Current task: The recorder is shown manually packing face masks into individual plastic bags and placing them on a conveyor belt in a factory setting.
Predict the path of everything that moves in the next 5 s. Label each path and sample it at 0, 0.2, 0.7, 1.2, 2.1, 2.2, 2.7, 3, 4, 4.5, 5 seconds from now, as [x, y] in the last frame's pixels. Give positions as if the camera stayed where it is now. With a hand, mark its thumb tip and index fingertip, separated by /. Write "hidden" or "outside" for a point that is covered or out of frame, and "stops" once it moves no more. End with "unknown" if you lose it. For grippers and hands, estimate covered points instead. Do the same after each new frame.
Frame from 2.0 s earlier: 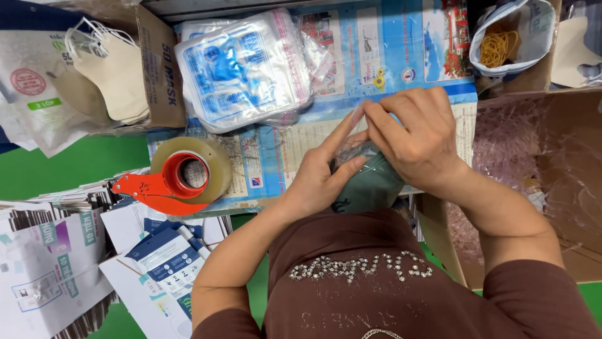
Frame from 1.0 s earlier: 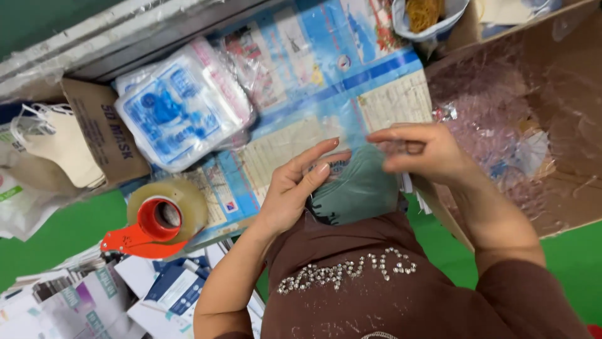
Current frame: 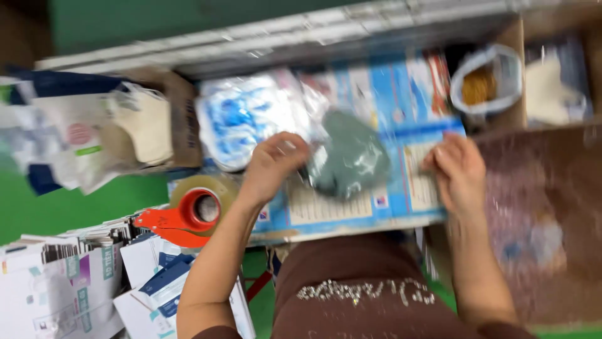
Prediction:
green masks in clear bag: [346, 155] outside outside outside outside outside hidden hidden hidden hidden hidden
stack of green masks: hidden hidden outside outside outside outside outside outside [399, 216] [353, 188] [360, 197]
left hand: [301, 150]/[299, 145] [246, 84]/[236, 65] [374, 148]/[378, 139] [376, 151]/[381, 143] [380, 166]/[384, 158] [380, 166]/[384, 158] [379, 167]/[384, 160] [379, 167]/[383, 160] [283, 171]/[335, 171] [355, 194]/[354, 163] [351, 205]/[362, 184]
right hand: [435, 151]/[439, 135] [394, 159]/[393, 146] [392, 137]/[393, 129] [392, 138]/[394, 130] [367, 21]/outside [362, 6]/outside outside outside [387, 199]/[391, 170] [363, 185]/[361, 157] [362, 187]/[358, 164]

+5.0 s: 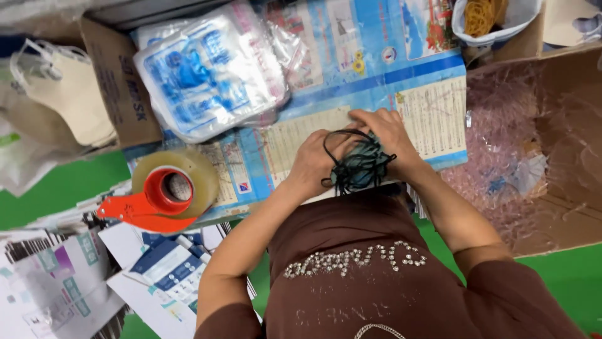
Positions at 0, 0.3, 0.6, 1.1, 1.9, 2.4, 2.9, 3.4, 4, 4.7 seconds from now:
stack of green masks: [360, 163] [345, 173] [313, 167] [267, 48] [314, 158] [329, 168] [321, 152] [332, 193] [345, 166] [376, 210]
clear plastic bag: hidden hidden hidden [212, 73] [280, 165] [347, 161] [335, 139] [344, 177] [349, 157] [372, 204]
left hand: [349, 166]/[360, 142] [350, 165]/[364, 144] [334, 145]/[330, 131] [236, 56]/[232, 54] [311, 173]/[298, 155] [340, 175]/[336, 145] [323, 148]/[318, 145] [338, 153]/[324, 98] [324, 144]/[333, 116] [316, 174]/[331, 171]
right hand: [360, 145]/[354, 118] [352, 161]/[350, 119] [342, 143]/[332, 110] [285, 79]/[287, 56] [335, 171]/[330, 145] [376, 165]/[364, 147] [412, 121]/[420, 112] [338, 116]/[333, 92] [556, 141]/[555, 153] [406, 164]/[400, 160]

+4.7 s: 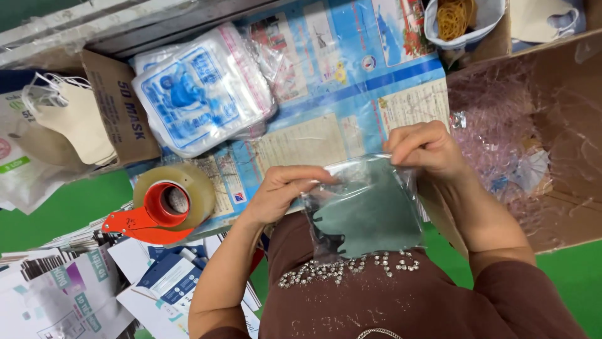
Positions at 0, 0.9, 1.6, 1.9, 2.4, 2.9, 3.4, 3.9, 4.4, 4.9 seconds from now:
stack of green masks: [365, 212] outside outside outside outside outside hidden hidden hidden hidden
clear plastic bag: [365, 207] outside outside outside outside outside hidden hidden hidden hidden
stack of green masks: hidden hidden outside outside outside outside outside outside [337, 131] [346, 143]
left hand: [312, 182]/[327, 178] [185, 58]/[165, 39] [374, 126]/[376, 115] [374, 127]/[378, 116] [374, 128]/[377, 117] [374, 128]/[377, 117] [377, 127]/[381, 120] [374, 133]/[374, 119] [332, 148]/[318, 111] [293, 177]/[322, 147]
right hand: [399, 166]/[393, 163] [374, 100]/[371, 87] [383, 105]/[381, 94] [383, 107]/[380, 96] [381, 107]/[379, 97] [382, 108]/[380, 97] outside outside [359, 157]/[356, 87] [359, 168]/[362, 128]

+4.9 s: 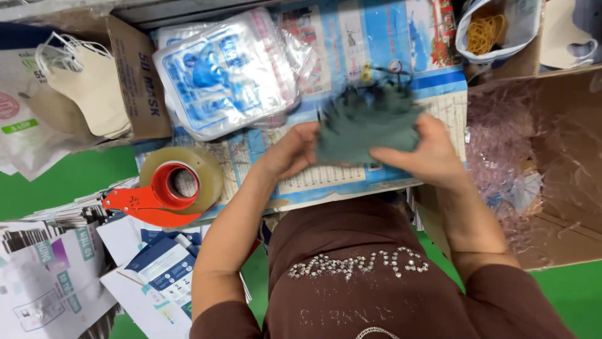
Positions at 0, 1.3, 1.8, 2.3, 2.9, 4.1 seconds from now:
stack of green masks: [369, 127] [362, 153] [358, 184] [294, 48] [305, 70] [317, 139]
clear plastic bag: hidden hidden hidden [224, 76] [272, 89] [327, 131]
left hand: [316, 152]/[342, 129] [353, 156]/[360, 128] [347, 172]/[363, 160] [258, 66]/[252, 63] [270, 106]/[267, 100] [317, 130]/[312, 124]
right hand: [376, 154]/[382, 115] [363, 148]/[367, 115] [362, 168]/[347, 136] [295, 77]/[301, 45] [306, 97]/[308, 80] [380, 111]/[386, 100]

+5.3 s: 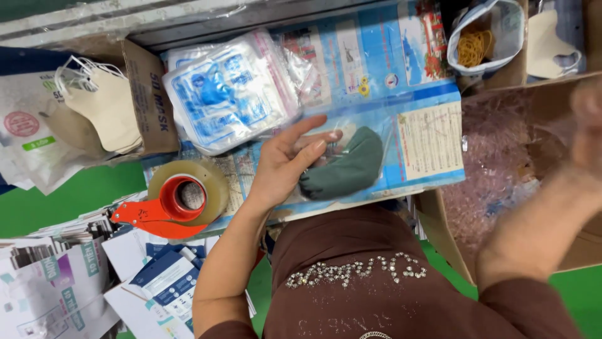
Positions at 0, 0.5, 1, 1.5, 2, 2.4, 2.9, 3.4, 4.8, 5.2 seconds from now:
stack of green masks: [345, 168] [371, 194] [371, 215] [386, 187] outside outside outside outside hidden hidden
clear plastic bag: [345, 162] [372, 186] [372, 208] [384, 186] outside outside outside outside hidden hidden
stack of green masks: hidden hidden hidden hidden outside outside outside outside [352, 144] [399, 199]
left hand: [321, 145]/[324, 117] [351, 163]/[355, 140] [322, 191]/[335, 195] [339, 180]/[347, 178] [321, 102]/[318, 85] [358, 133]/[362, 126] [362, 129]/[366, 121] [365, 136]/[370, 130] [342, 166]/[335, 130] [264, 139]/[334, 155]
right hand: [495, 111]/[499, 109] [421, 174]/[415, 150] [405, 174]/[399, 175] [419, 141]/[417, 118] [373, 134]/[369, 127] [379, 133]/[376, 124] [382, 122]/[381, 113] [375, 88]/[393, 53] [357, 166]/[363, 110] [372, 170]/[371, 137]

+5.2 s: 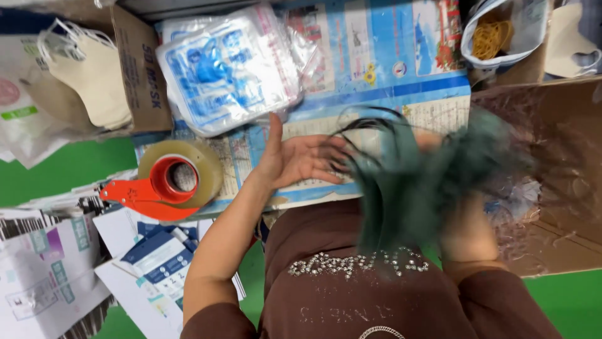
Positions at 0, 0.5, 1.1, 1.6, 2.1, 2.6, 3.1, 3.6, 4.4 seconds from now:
stack of green masks: [423, 188] [335, 149] [369, 141] [369, 151] [320, 180] [250, 51] [253, 116] [310, 191] [333, 185]
clear plastic bag: hidden hidden hidden hidden hidden [224, 71] [278, 121] [345, 168] [368, 171]
left hand: [267, 115]/[341, 137] [353, 172]/[340, 129] [290, 154]/[342, 163] [348, 165]/[357, 139] [343, 168]/[352, 150] [258, 58]/[253, 54] [296, 138]/[295, 124] [347, 190]/[342, 165] [353, 170]/[348, 157]
right hand: [381, 156]/[382, 120] [347, 166]/[350, 124] [375, 181]/[359, 145] [361, 160]/[359, 125] [350, 171]/[342, 134] [299, 80]/[300, 62] [323, 128]/[320, 100] [349, 185]/[345, 161] [368, 170]/[363, 159]

